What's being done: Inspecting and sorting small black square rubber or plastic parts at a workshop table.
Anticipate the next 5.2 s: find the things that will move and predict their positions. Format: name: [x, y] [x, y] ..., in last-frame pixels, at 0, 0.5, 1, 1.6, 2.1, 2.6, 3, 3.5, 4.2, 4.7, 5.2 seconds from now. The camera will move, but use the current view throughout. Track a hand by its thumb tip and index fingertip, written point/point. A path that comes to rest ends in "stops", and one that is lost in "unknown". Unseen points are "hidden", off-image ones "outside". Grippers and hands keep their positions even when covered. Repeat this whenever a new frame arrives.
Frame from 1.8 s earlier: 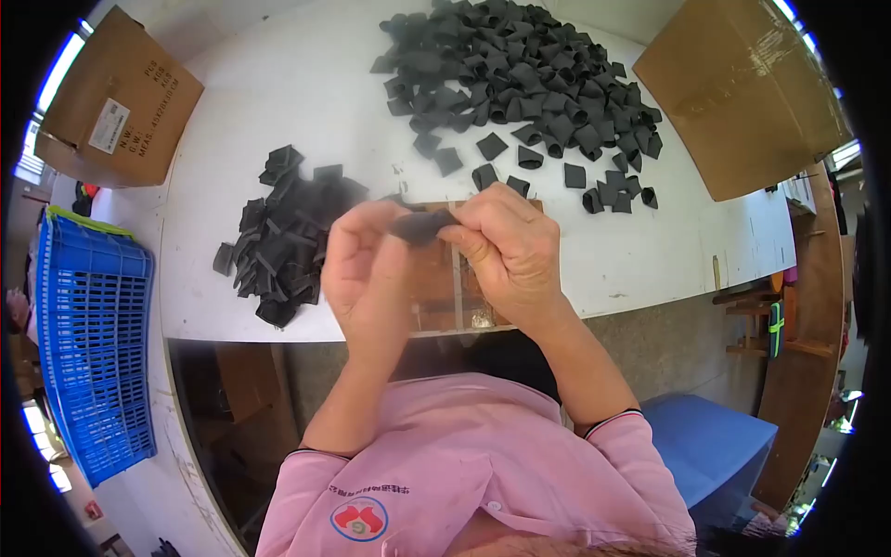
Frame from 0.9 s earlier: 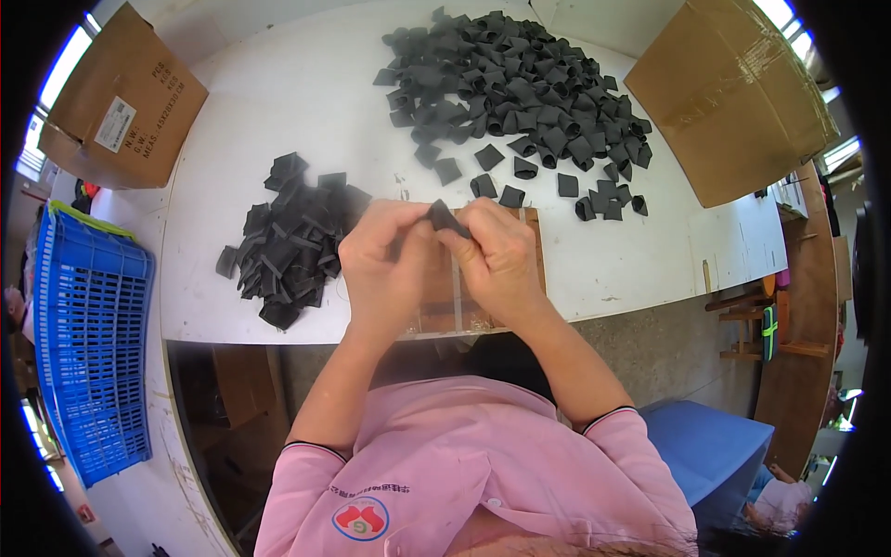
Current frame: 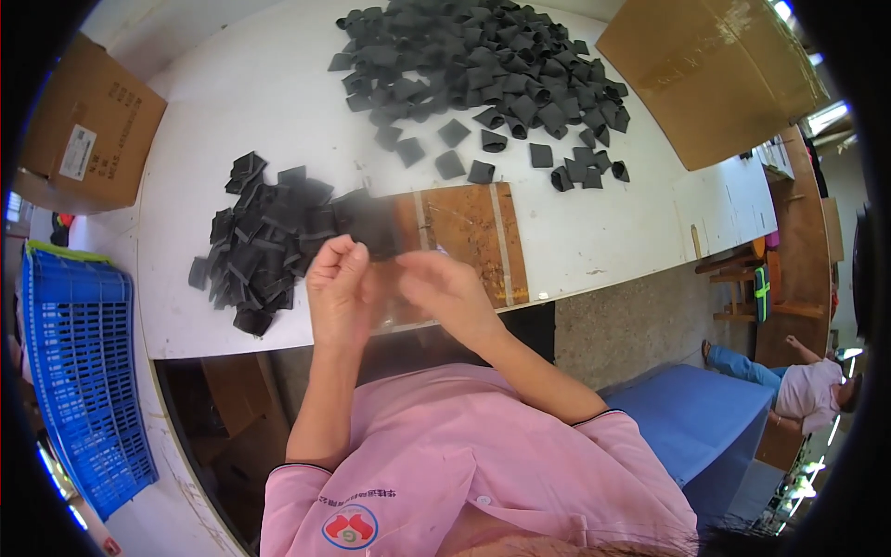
black square fabric sleeve: [381, 272] [418, 257] [420, 267] [413, 269] [413, 290] [398, 244] [393, 221] [394, 217] [369, 214] [387, 195] [388, 190]
left hand: [363, 248]/[363, 245] [381, 261]/[389, 266] [401, 260]/[405, 263] [400, 277]/[393, 259] [394, 291]/[391, 281] [375, 232]/[381, 210] [362, 219]/[366, 197] [366, 203]/[348, 163] [323, 208]/[331, 200] [355, 203]/[347, 201] [348, 190]/[347, 190]
right hand: [403, 281]/[404, 270] [433, 267]/[437, 259] [425, 291]/[434, 266] [427, 261]/[429, 260] [421, 266]/[423, 287] [402, 214]/[408, 241] [403, 191]/[410, 227] [410, 189]/[417, 186] [395, 226]/[401, 188] [404, 206]/[402, 177] [413, 195]/[404, 192]

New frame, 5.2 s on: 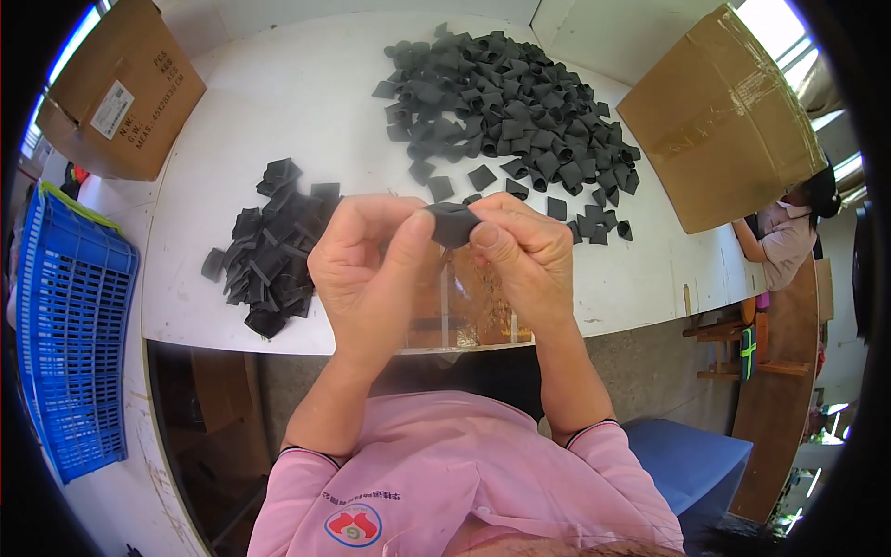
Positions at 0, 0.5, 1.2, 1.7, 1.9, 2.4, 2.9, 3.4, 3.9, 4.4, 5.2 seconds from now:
black square fabric sleeve: [451, 223] [443, 209] [444, 239] [433, 237] [444, 244] [458, 227] [449, 230] hidden hidden hidden hidden
black square fabric sleeve: hidden hidden hidden hidden hidden hidden hidden [368, 228] [421, 304] [482, 313] [483, 335]
left hand: [420, 217]/[417, 217] [406, 188]/[411, 201] [418, 240]/[410, 238] [414, 232]/[418, 221] [427, 245]/[430, 229] [448, 238]/[441, 233] [406, 228]/[403, 213] [371, 230]/[371, 222] [432, 321]/[421, 265] [450, 300]/[455, 299] [466, 318]/[468, 322]
right hand: [470, 231]/[459, 227] [504, 210]/[467, 221] [454, 253]/[458, 239] [453, 250]/[459, 235] [455, 251]/[457, 239] [456, 249]/[460, 239] [464, 231]/[467, 245] [449, 301]/[443, 305] [428, 314]/[431, 288] [500, 323]/[509, 307] [502, 360]/[503, 339]

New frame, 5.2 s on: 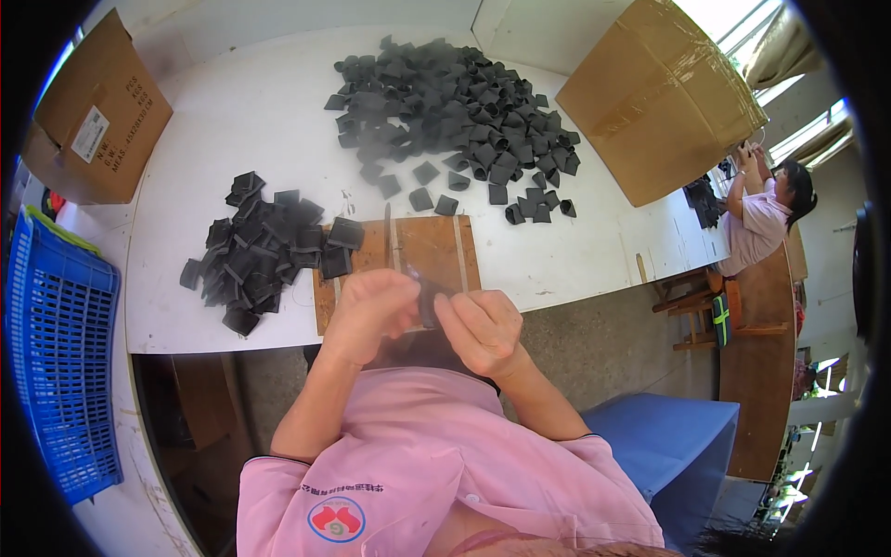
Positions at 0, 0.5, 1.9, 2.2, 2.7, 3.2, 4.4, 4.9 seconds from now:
black square fabric sleeve: [429, 302] [416, 278] [377, 226] [379, 220] [359, 217] [377, 221] hidden hidden
black square fabric sleeve: [334, 262] [334, 262] hidden hidden hidden hidden [381, 274] [417, 287]
left hand: [412, 289]/[415, 293] [417, 294]/[414, 294] [368, 223]/[363, 198] [373, 224]/[373, 197] [329, 225]/[334, 215] [358, 218]/[358, 202] [380, 296]/[382, 293] [399, 294]/[399, 289]
right hand: [450, 325]/[445, 302] [421, 300]/[427, 286] [386, 210]/[390, 230] [388, 211]/[389, 233] [388, 232]/[395, 213] [401, 223]/[405, 216] [396, 272]/[389, 283] [420, 256]/[411, 263]

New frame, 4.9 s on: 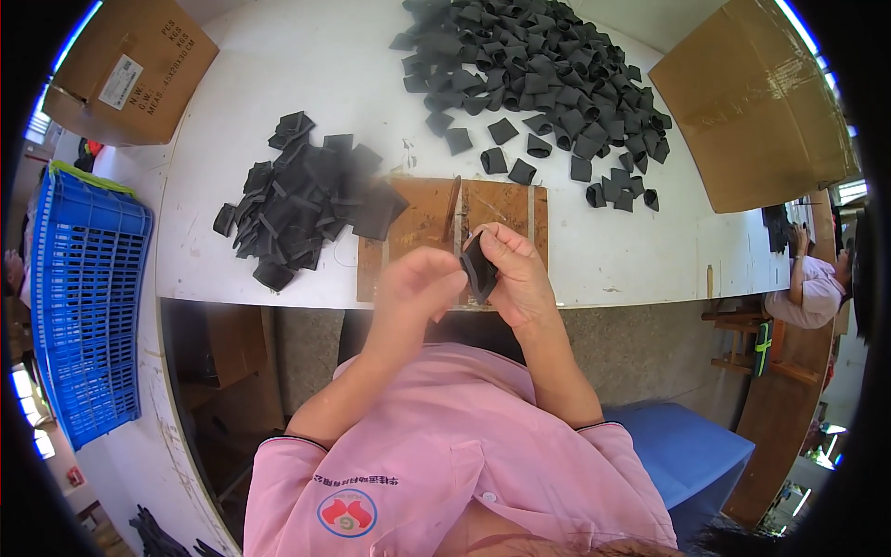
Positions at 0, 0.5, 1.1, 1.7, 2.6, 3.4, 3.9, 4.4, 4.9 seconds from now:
black square fabric sleeve: [479, 266] [462, 254] [451, 249] [444, 198] [444, 199] [443, 195] [433, 199] [539, 87] hidden
black square fabric sleeve: [370, 223] [370, 223] [370, 223] hidden hidden hidden hidden [371, 215] [425, 251]
left hand: [457, 276]/[459, 268] [456, 268]/[452, 262] [435, 254]/[434, 237] [407, 192]/[422, 173] [407, 192]/[415, 187] [434, 192]/[439, 173] [431, 200]/[427, 187] [396, 217]/[380, 200] [395, 259]/[403, 249]
right hand: [488, 232]/[476, 238] [466, 264]/[474, 252] [470, 247]/[462, 244] [458, 167]/[460, 201] [452, 213]/[457, 191] [459, 208]/[465, 189] [444, 212]/[453, 202] [540, 115]/[518, 119] [429, 248]/[419, 263]

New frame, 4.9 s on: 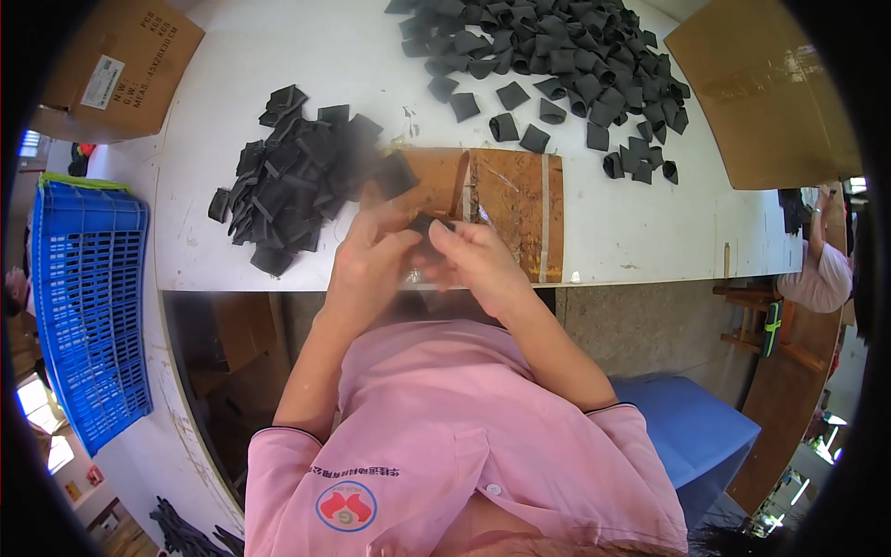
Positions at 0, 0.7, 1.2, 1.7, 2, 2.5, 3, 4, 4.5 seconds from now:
black square fabric sleeve: [430, 230] [449, 240] [460, 249] [489, 211] [453, 185] [454, 186] [441, 167] [452, 144] hidden
left hand: [398, 238]/[407, 228] [452, 253]/[442, 252] [444, 250]/[441, 225] [413, 185]/[435, 174] [407, 166]/[425, 160] [426, 157]/[410, 116] [385, 168]/[393, 151] [418, 158]/[420, 144] [398, 192]/[390, 186]
right hand: [435, 226]/[425, 242] [459, 258]/[471, 244] [476, 232]/[476, 230] [514, 160]/[495, 200] [493, 141]/[480, 182] [486, 148]/[490, 149] [448, 193]/[466, 156] [473, 159]/[480, 154] [479, 223]/[465, 235]

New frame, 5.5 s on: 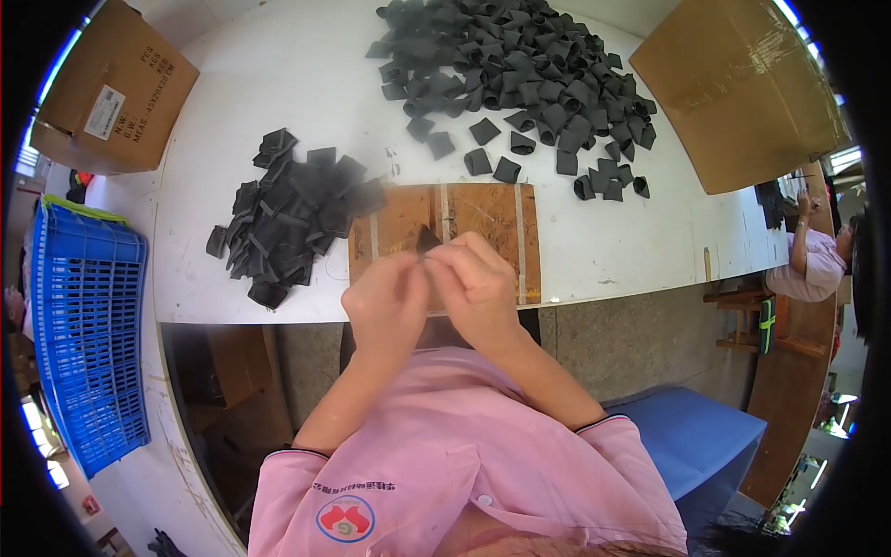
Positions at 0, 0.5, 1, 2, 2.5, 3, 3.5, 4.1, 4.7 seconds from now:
black square fabric sleeve: [427, 242] [435, 260] [429, 207] [416, 204] hidden hidden hidden hidden hidden
black square fabric sleeve: [366, 198] [366, 198] hidden hidden [374, 199] [416, 230] [433, 254] [437, 257] [416, 240]
left hand: [416, 265]/[413, 262] [410, 251]/[406, 236] [404, 197]/[409, 175] [405, 206]/[407, 183] [385, 203]/[377, 189] [392, 224]/[394, 228] [421, 242]/[422, 249] [419, 250]/[421, 256] [422, 260]/[414, 253]
right hand: [429, 271]/[435, 256] [451, 243]/[445, 256] [435, 180]/[436, 211] [437, 214]/[444, 207] [508, 157]/[489, 166] [418, 265]/[426, 251] [447, 251]/[448, 252] [449, 244]/[452, 248] [437, 254]/[441, 245]

